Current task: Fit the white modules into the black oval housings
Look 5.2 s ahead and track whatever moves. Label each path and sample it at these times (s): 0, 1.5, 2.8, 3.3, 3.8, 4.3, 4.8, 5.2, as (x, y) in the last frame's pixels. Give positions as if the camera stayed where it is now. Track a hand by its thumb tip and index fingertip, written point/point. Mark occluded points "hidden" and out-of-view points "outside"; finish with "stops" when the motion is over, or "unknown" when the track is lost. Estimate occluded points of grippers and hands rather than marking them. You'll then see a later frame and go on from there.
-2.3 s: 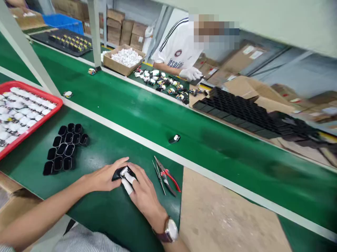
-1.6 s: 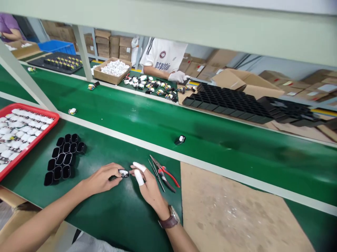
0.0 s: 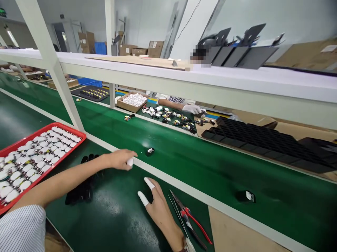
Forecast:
black oval housing: hidden (137, 197) (136, 206) (135, 206) (133, 204) (137, 205) (137, 209) (138, 210)
white module: (130, 162) (151, 204) (143, 204) (141, 203) (138, 200) (145, 204) stops
metal tweezers: (178, 216) (178, 216) (178, 216) (178, 216) (178, 216) (171, 211) (150, 214) (151, 215)
left hand: (128, 167)/(136, 157) (136, 206)/(141, 183) (139, 211)/(144, 200) (137, 211)/(144, 202) (139, 213)/(144, 200) (138, 210)/(139, 213) (138, 213)/(141, 199) (139, 213)/(143, 199)
right hand: (142, 191)/(144, 177) (152, 213)/(151, 198) (147, 218)/(147, 196) (146, 215)/(143, 198) (138, 216)/(136, 205) (173, 223)/(171, 209) (161, 231)/(156, 235) (163, 232)/(156, 235)

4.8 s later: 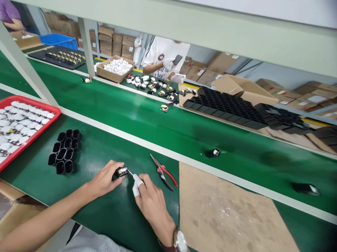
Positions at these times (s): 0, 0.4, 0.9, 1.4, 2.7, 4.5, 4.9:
black oval housing: (120, 173) (120, 170) (118, 167) (114, 166) (117, 165) (79, 129) (79, 129)
white module: (123, 171) (124, 167) (122, 166) (119, 165) (120, 163) (78, 126) (78, 126)
left hand: (121, 176)/(124, 164) (121, 176)/(125, 164) (122, 174)/(123, 163) (122, 175)/(124, 162) (122, 176)/(127, 169) outside outside
right hand: (140, 185)/(136, 189) (142, 186)/(136, 189) (140, 182)/(135, 186) (141, 178)/(138, 186) (145, 176)/(140, 176) unknown

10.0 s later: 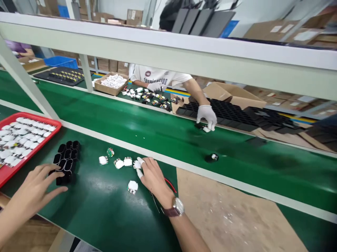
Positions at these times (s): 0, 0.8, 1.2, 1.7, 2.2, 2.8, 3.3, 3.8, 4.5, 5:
black oval housing: (67, 178) (74, 175) (77, 174) (80, 172) (95, 178) (98, 184) (97, 183) (97, 183) (94, 183) (110, 129)
black oval housing: (60, 180) hidden hidden hidden (75, 178) stops
white module: (104, 160) (103, 176) (105, 189) (105, 190) (105, 193) (102, 182) (96, 180) (92, 179) (92, 177) (109, 155)
left hand: (66, 185)/(64, 174) (81, 183)/(82, 172) (83, 182)/(90, 175) (85, 178)/(89, 166) (100, 185)/(102, 165) (104, 192)/(109, 176) (107, 189)/(110, 176) (107, 191)/(111, 178) (106, 191)/(109, 179) (112, 134)/(113, 133)
right hand: (140, 167)/(136, 159) (113, 177)/(104, 175) (114, 197)/(107, 184) (124, 202)/(109, 197) (119, 201)/(110, 192) (117, 193)/(115, 180) (117, 194)/(112, 180) (117, 192)/(108, 180) (110, 192)/(108, 185) (133, 193)/(133, 183)

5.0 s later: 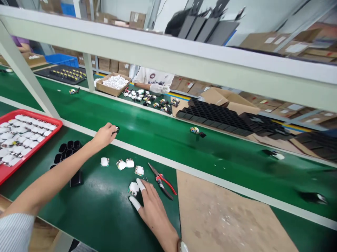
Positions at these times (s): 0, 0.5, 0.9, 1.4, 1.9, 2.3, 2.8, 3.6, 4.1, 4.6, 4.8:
black oval housing: (115, 130) (133, 139) stops
black oval housing: (76, 179) (86, 181) (94, 183) (112, 183) stops
white module: (117, 154) (133, 137) stops
white module: (134, 188) (134, 188) (131, 190) (131, 194) (127, 190) (121, 187) (119, 185) (121, 186) (121, 187) (118, 184) (117, 183)
left hand: (114, 135)/(115, 135) (96, 171)/(99, 157) (94, 186)/(100, 174) (112, 190)/(117, 192) (118, 192)/(123, 176) (116, 191)/(121, 175) (118, 191)/(120, 176) (118, 190)/(120, 176) (118, 191)/(121, 178) (117, 193)/(120, 174) (116, 191)/(118, 180)
right hand: (135, 195)/(135, 185) (132, 195)/(135, 180) (130, 200)/(130, 181) (137, 201)/(132, 188) (132, 195)/(129, 182) (127, 193)/(126, 177) (129, 194)/(122, 178) (128, 194)/(122, 181) (131, 195)/(124, 190) (125, 194)/(121, 182) (122, 192)/(118, 184)

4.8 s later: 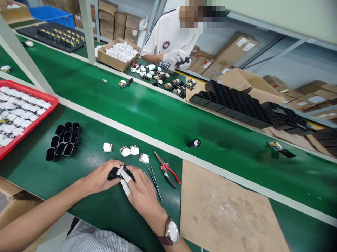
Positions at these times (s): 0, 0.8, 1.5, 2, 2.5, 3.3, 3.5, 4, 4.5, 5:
black oval housing: (116, 173) (124, 172) (125, 172) (127, 173) (132, 165) (147, 123) stops
black oval housing: (68, 150) (68, 150) (68, 150) (68, 150) (68, 150) (66, 154) (66, 155) (116, 170) (117, 168) (120, 171)
white module: (121, 172) (123, 171) (124, 170) (130, 169) (135, 155) (145, 122) stops
white module: (144, 158) (144, 158) (144, 158) (144, 158) (145, 158) (134, 172) (134, 171) (131, 172) (129, 174) (126, 174)
left hand: (119, 178)/(122, 168) (118, 176)/(121, 177) (119, 176)/(121, 175) (120, 170)/(119, 167) (120, 151)/(116, 150) (84, 139)/(77, 134) (73, 158)/(69, 154) (119, 175)/(123, 168) (120, 174)/(126, 155) (119, 176)/(127, 159)
right hand: (126, 180)/(121, 172) (128, 176)/(121, 168) (129, 178)/(124, 167) (140, 179)/(138, 164) (149, 175)/(147, 162) (137, 179)/(137, 167) (137, 176)/(136, 171) (136, 180)/(139, 163) (133, 179)/(130, 167) (131, 180)/(129, 163)

